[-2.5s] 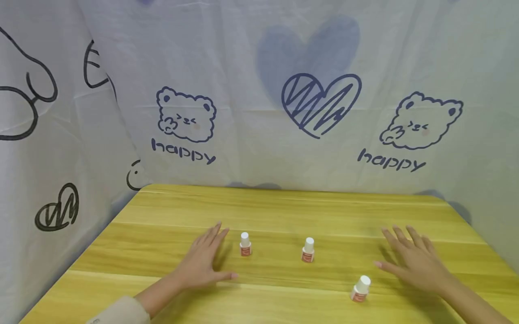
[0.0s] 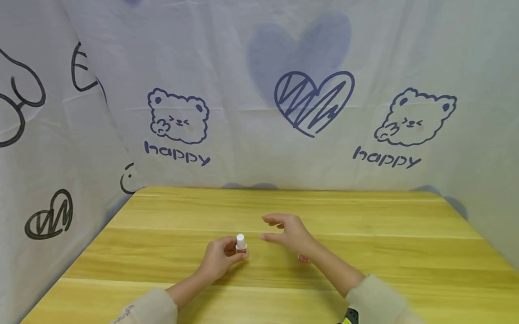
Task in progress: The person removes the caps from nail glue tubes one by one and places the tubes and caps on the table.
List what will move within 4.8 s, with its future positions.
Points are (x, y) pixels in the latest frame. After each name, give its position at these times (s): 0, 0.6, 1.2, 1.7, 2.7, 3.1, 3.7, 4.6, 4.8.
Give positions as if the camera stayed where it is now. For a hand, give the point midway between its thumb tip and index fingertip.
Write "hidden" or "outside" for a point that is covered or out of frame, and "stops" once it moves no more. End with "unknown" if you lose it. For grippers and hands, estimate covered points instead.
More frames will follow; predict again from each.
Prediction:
right hand: (259, 224) (246, 228) (239, 232) (237, 236) stops

